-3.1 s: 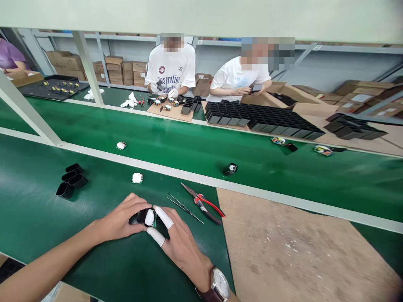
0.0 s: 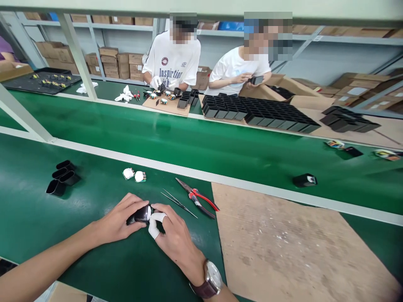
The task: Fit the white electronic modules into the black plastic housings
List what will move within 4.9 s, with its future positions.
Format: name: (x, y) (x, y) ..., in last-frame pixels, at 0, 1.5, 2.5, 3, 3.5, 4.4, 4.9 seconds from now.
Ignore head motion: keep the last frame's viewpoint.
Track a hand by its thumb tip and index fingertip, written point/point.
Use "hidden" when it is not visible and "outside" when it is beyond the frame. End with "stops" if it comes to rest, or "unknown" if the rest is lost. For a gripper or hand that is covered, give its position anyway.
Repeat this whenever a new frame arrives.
metal tweezers: (179, 204) (179, 204) (179, 204) (179, 204) (179, 204) (161, 213) (158, 214)
left hand: (144, 223)/(152, 202) (139, 218)/(145, 199) (142, 226)/(151, 206) (139, 223)/(149, 210) stops
right hand: (157, 217)/(151, 218) (159, 221)/(155, 207) (150, 227)/(146, 219) (149, 223)/(143, 216) (155, 220)/(145, 210) (168, 219)/(162, 227) (165, 224)/(161, 233)

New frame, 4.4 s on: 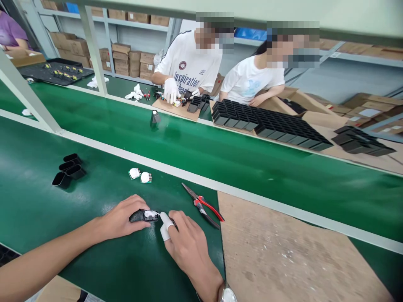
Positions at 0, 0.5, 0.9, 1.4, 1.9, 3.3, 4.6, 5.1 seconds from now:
black plastic housing: (142, 216) (134, 218) (133, 219) (135, 219) (147, 219) (151, 151) (182, 161) (182, 161)
white electronic module: (150, 215) (144, 216) (144, 217) (145, 217) (152, 217) hidden (184, 159) (184, 159)
white electronic module: (26, 112) (26, 112) (26, 112) (26, 112) (26, 112) (26, 112) hidden (136, 173)
metal tweezers: (165, 216) (162, 217) (163, 217) (163, 218) (172, 208) (169, 201) (174, 198) (175, 199)
left hand: (148, 223)/(150, 212) (148, 222)/(151, 213) (149, 222)/(151, 213) (149, 222)/(151, 213) (147, 228)/(152, 213) (137, 149)/(133, 146) (112, 135)/(111, 129) (134, 173)/(143, 165)
right hand: (173, 224)/(166, 232) (170, 229)/(165, 237) (170, 224)/(165, 234) (171, 224)/(165, 233) (178, 212)/(171, 209) (177, 209)/(170, 202) stops

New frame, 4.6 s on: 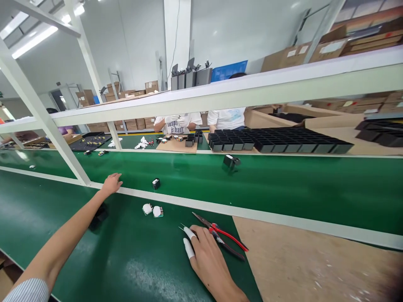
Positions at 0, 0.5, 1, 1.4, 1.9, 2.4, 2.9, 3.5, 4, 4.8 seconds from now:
white electronic module: hidden (148, 207) (153, 234) (157, 239) (164, 247) (162, 251) (160, 245) stops
black plastic housing: hidden hidden (98, 210) (129, 222) (149, 235) (150, 237) (151, 242) (154, 245) (152, 249) (150, 253)
metal tweezers: (188, 232) (189, 232) (200, 242) stops
left hand: (128, 179)/(126, 175) (147, 210)/(154, 201) (106, 213)/(101, 212) (131, 227)/(130, 231) (156, 258)/(154, 225) (153, 251)/(157, 223) (155, 253)/(159, 227) (157, 255)/(162, 229) (159, 259)/(163, 231) (157, 257)/(162, 252)
right hand: (192, 238)/(186, 231) (189, 240)/(183, 233) (172, 248)/(165, 235) (159, 244)/(157, 232) (176, 258)/(163, 232) (172, 258)/(159, 236) (171, 255)/(164, 233) (172, 256)/(162, 237) (170, 259)/(165, 238) (169, 258)/(162, 247)

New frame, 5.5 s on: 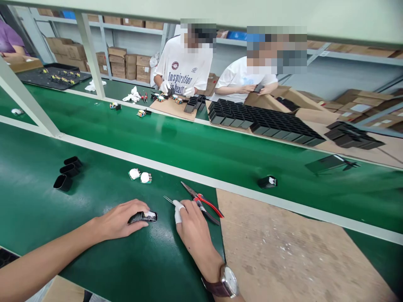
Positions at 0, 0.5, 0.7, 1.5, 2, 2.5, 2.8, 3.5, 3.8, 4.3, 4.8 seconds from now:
white electronic module: (146, 177) (146, 177) (146, 177) (146, 177) (146, 177) (146, 177) (146, 177) (145, 177) (137, 198) (148, 208) (153, 214)
white electronic module: (149, 216) (150, 211) (150, 212) (155, 213) (167, 217) (151, 170) (144, 148) stops
black plastic housing: (142, 217) (140, 214) (140, 215) (145, 215) (153, 213) (141, 141) (144, 150) stops
black plastic housing: (62, 183) (62, 183) (62, 183) (62, 183) (62, 183) hidden hidden hidden (67, 194) (121, 208) (137, 201)
metal tweezers: (174, 203) (164, 214) (164, 214) (173, 206) (171, 201) (173, 201) (173, 201) (179, 207) (182, 210) stops
left hand: (144, 223)/(148, 214) (144, 220)/(145, 205) (144, 220)/(146, 205) (144, 221)/(152, 212) (142, 218)/(148, 220) (133, 139)/(128, 140) (112, 144)/(108, 138) (89, 178)/(91, 171) (80, 196)/(76, 193) (128, 216)/(129, 204) (139, 214)/(144, 187)
right hand: (182, 211)/(173, 205) (172, 218)/(163, 220) (172, 219)/(163, 222) (180, 211)/(172, 210) (175, 211)/(167, 202) (181, 210)/(172, 198) (181, 209)/(171, 198) (147, 186)/(142, 176) (142, 206)/(140, 189) (161, 219)/(150, 210) (161, 219)/(154, 210)

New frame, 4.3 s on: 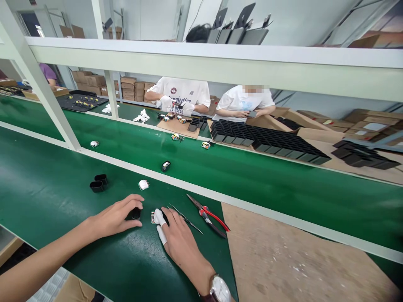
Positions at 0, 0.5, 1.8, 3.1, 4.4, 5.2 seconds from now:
white electronic module: (157, 217) (162, 222) (159, 225) (151, 226) (158, 217) (161, 221)
black plastic housing: (133, 214) (149, 209) (150, 223) (155, 227) (155, 220) (154, 222)
metal tweezers: (187, 220) (187, 220) (187, 220) (187, 220) (181, 211) (173, 222)
left hand: (139, 222)/(140, 211) (148, 223)/(154, 196) (154, 236)/(158, 215) (147, 166)/(148, 157) (156, 233)/(165, 229) (155, 228)/(161, 210)
right hand: (168, 229)/(158, 220) (170, 228)/(162, 219) (164, 233)/(160, 225) (156, 234)/(151, 225) (184, 217)/(179, 208) (180, 230)/(171, 231)

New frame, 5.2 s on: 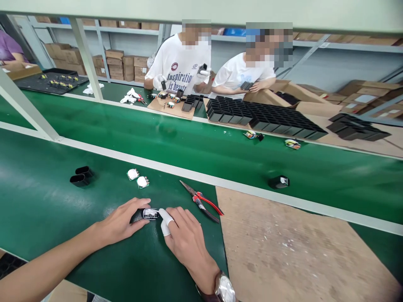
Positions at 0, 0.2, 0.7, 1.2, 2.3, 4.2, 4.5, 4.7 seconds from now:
white electronic module: (150, 213) (151, 214) (150, 215) (151, 214) (168, 175) hidden (137, 141) (132, 139)
black plastic housing: (142, 216) (142, 216) (142, 216) (148, 216) (164, 177) (163, 206) (136, 143) (131, 142)
metal tweezers: (164, 212) (164, 214) (164, 211) (169, 206) (182, 206) (182, 206) (175, 192) (179, 193)
left hand: (145, 219)/(151, 201) (145, 220)/(152, 203) (144, 220)/(150, 204) (144, 220)/(154, 219) (162, 172)/(158, 169) unknown
right hand: (171, 220)/(161, 221) (170, 223)/(163, 228) (173, 217)/(164, 217) (175, 210)/(168, 202) (166, 210)/(180, 190) (153, 220)/(172, 189) (183, 205)/(180, 194) (188, 205)/(179, 195)

